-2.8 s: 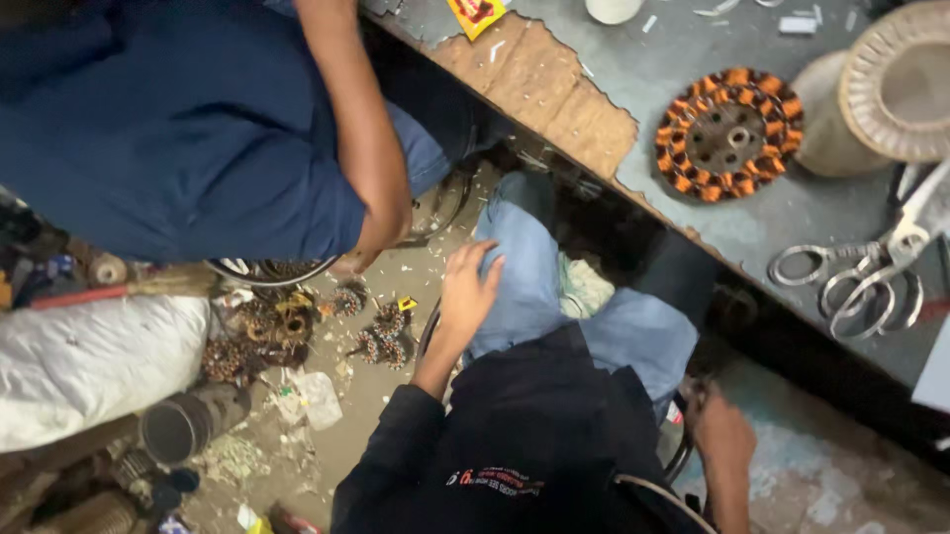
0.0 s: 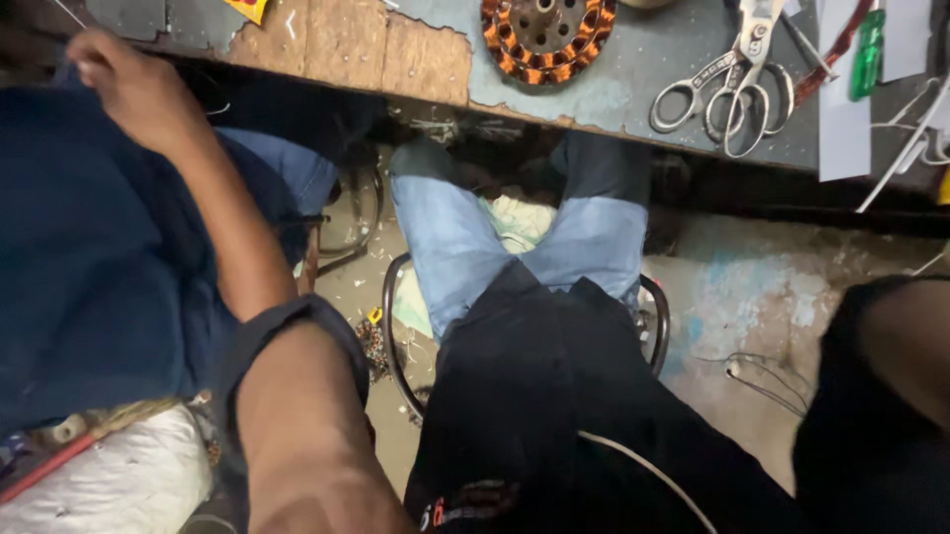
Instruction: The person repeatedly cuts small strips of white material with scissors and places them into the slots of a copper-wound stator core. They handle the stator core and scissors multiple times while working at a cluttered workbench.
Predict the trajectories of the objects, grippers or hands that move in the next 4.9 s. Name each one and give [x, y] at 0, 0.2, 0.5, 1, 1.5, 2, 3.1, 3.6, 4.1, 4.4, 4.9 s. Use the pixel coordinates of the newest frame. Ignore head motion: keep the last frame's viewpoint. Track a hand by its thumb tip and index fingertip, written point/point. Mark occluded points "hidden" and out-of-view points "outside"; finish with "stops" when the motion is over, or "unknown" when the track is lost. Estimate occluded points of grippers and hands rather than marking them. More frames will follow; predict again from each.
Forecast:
copper-wound stator core with shaft: [546, 27] [546, 27] [546, 27] [546, 27] [546, 27] [546, 27] [546, 27] [546, 27] [558, 26] [550, 52] [579, 68]
left hand: [96, 11]/outside [324, 249]/[273, 218] [407, 268]/[374, 251] [380, 277]/[374, 256] [383, 271]/[375, 256] [384, 270]/[377, 258] [513, 73]/[497, 60] outside outside [547, 51]/outside [560, 85]/[549, 56]

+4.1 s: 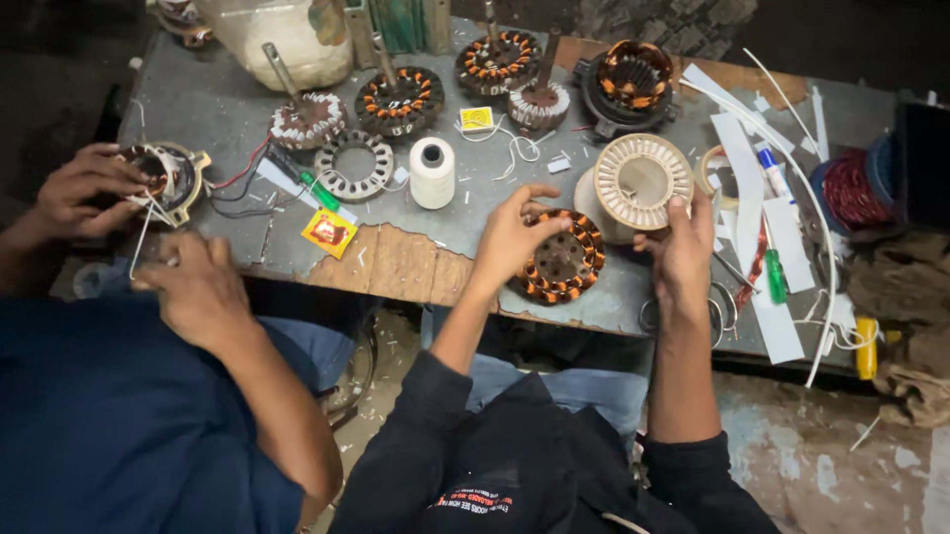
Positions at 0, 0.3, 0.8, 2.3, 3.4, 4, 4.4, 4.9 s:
copper-wound stator core with shaft: [561, 257] [563, 282] [584, 292] [571, 299] [598, 301] [598, 306] [590, 309] [587, 286]
large beige plastic spool: [635, 187] [585, 173] stops
left hand: [567, 222]/[556, 192] [562, 282]/[551, 246] [574, 305]/[568, 291] [567, 323]/[562, 304] [591, 326]/[578, 290] [584, 323]/[577, 311] [574, 322]/[577, 311] [572, 299]/[577, 286]
right hand: [675, 195]/[676, 177] [634, 197]/[640, 182] [596, 298]/[614, 291] [589, 307]/[601, 303] [610, 308]/[627, 300] [608, 319]/[618, 313] [606, 316]/[611, 314] [601, 291]/[608, 289]

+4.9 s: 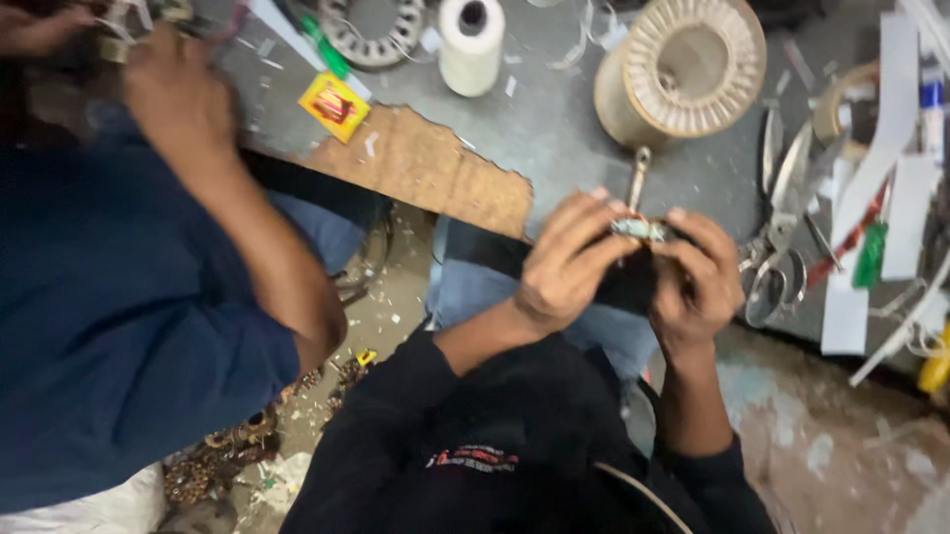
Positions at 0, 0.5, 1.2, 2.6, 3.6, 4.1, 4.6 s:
copper-wound stator core with shaft: [638, 230] [654, 211] [650, 165] [629, 201] stops
large metal scissors: [781, 225] [781, 225] [781, 225] [781, 225] [781, 225] [781, 225] [816, 222]
long white paper strip: [289, 36] [289, 36] [289, 36] [289, 36] [457, 204] [536, 283] [571, 305]
left hand: [616, 244]/[627, 231] [635, 232]/[634, 210] [655, 195]/[645, 163] [372, 122]/[312, 71] [431, 170]/[438, 143] [467, 250]/[477, 241] [548, 290]/[556, 280]
right hand: [654, 239]/[665, 241] [677, 221]/[677, 221] [685, 178]/[687, 171] [375, 113]/[351, 76] [511, 198]/[505, 195] [704, 279]/[758, 265] [774, 285]/[827, 250]

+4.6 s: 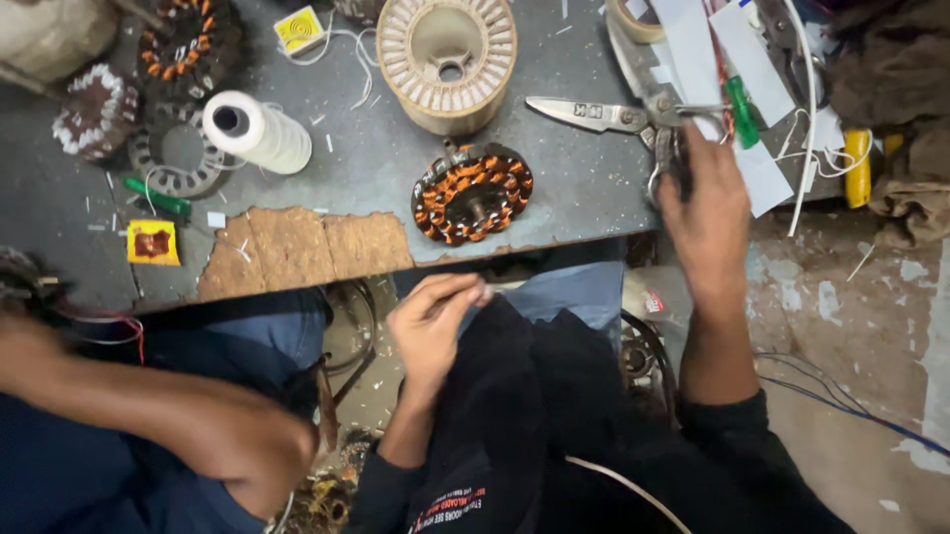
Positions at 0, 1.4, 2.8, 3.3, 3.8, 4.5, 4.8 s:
copper-wound stator core with shaft: [472, 194] [472, 194] [472, 194] [472, 194] [472, 194] [492, 184] [515, 224]
large metal scissors: [663, 107] [603, 279] [594, 272] [631, 178] [593, 159] stops
long white paper strip: [484, 295] [605, 184] [586, 190] stops
small white paper piece: hidden hidden [559, 221] [565, 250] [569, 237] [557, 234] [552, 232]
left hand: [470, 288]/[472, 276] [564, 229]/[554, 203] [559, 229]/[546, 202] [555, 253]/[562, 237] [554, 247]/[555, 226] [496, 191]/[478, 149] [517, 247]/[503, 203]
right hand: [668, 178]/[690, 125] [597, 339]/[603, 276] [582, 331]/[593, 261] [638, 230]/[656, 156] [629, 227]/[610, 187] [603, 213]/[613, 197] [555, 240]/[556, 241]

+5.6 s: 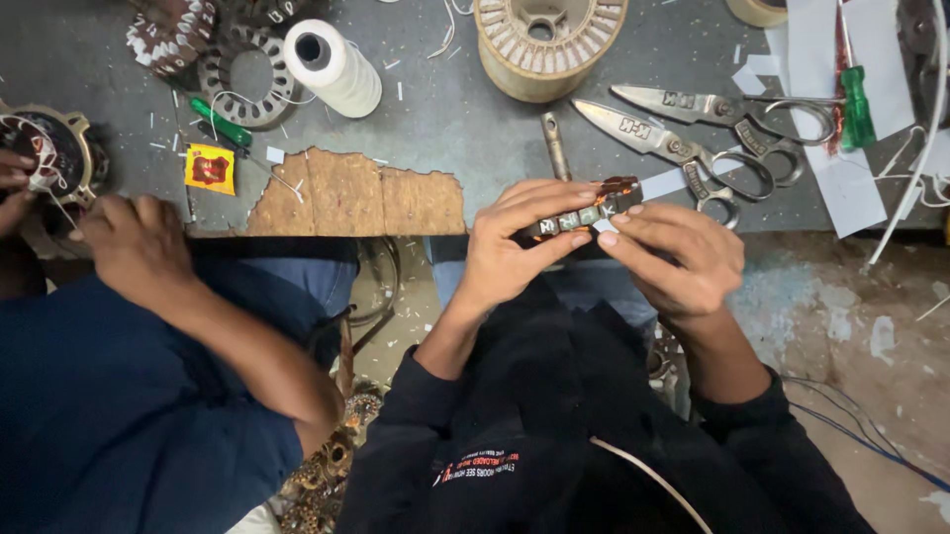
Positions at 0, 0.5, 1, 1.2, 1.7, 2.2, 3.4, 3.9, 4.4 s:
copper-wound stator core with shaft: [582, 214] [578, 217] [586, 218] [584, 220] [577, 231] [574, 245] [575, 193] [550, 160] [552, 154]
large metal scissors: [683, 151] [683, 151] [683, 151] [683, 151] [683, 151] [683, 151] [683, 151] [683, 151] [712, 155]
left hand: [584, 239]/[587, 197] [583, 243]/[586, 201] [584, 249]/[588, 202] [585, 250]/[587, 204] [591, 264]/[580, 203] [594, 276]/[580, 231] [574, 217]/[571, 173] [532, 138]/[518, 99] [587, 239]/[609, 207]
right hand: [607, 233]/[605, 234] [601, 240]/[601, 240] [611, 248]/[600, 235] [610, 249]/[599, 237] [590, 240]/[608, 197] [583, 257]/[600, 224] [616, 192]/[605, 192] [679, 162]/[670, 131] [736, 209]/[731, 139]

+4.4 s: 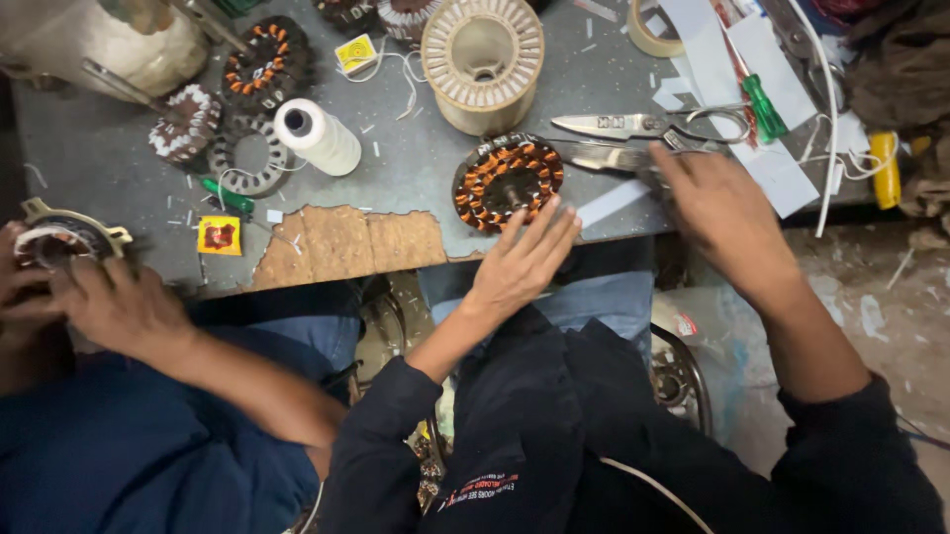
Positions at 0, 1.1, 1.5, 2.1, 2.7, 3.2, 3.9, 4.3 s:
copper-wound stator core with shaft: [508, 182] [508, 182] [508, 182] [508, 182] [508, 182] [512, 172] [535, 209] [538, 214]
large metal scissors: [650, 160] [625, 282] [634, 273] [636, 276] [619, 163] stops
long white paper strip: [612, 202] [629, 190] [622, 188] stops
small white paper piece: hidden hidden [598, 224] [598, 217] [600, 243] [644, 212] [559, 216] [557, 220]
left hand: [561, 254]/[574, 221] [593, 227]/[584, 205] [591, 223]/[588, 194] [601, 225]/[589, 191] [591, 247]/[596, 231] [512, 163]/[463, 119] [544, 237]/[528, 189] [545, 239]/[539, 198]
right hand: [686, 205]/[664, 145] [620, 345]/[628, 278] [638, 342]/[633, 273] [628, 328]/[640, 258] [654, 214]/[644, 170] [653, 209]/[656, 198] [561, 219]/[559, 216] [562, 225]/[560, 221]

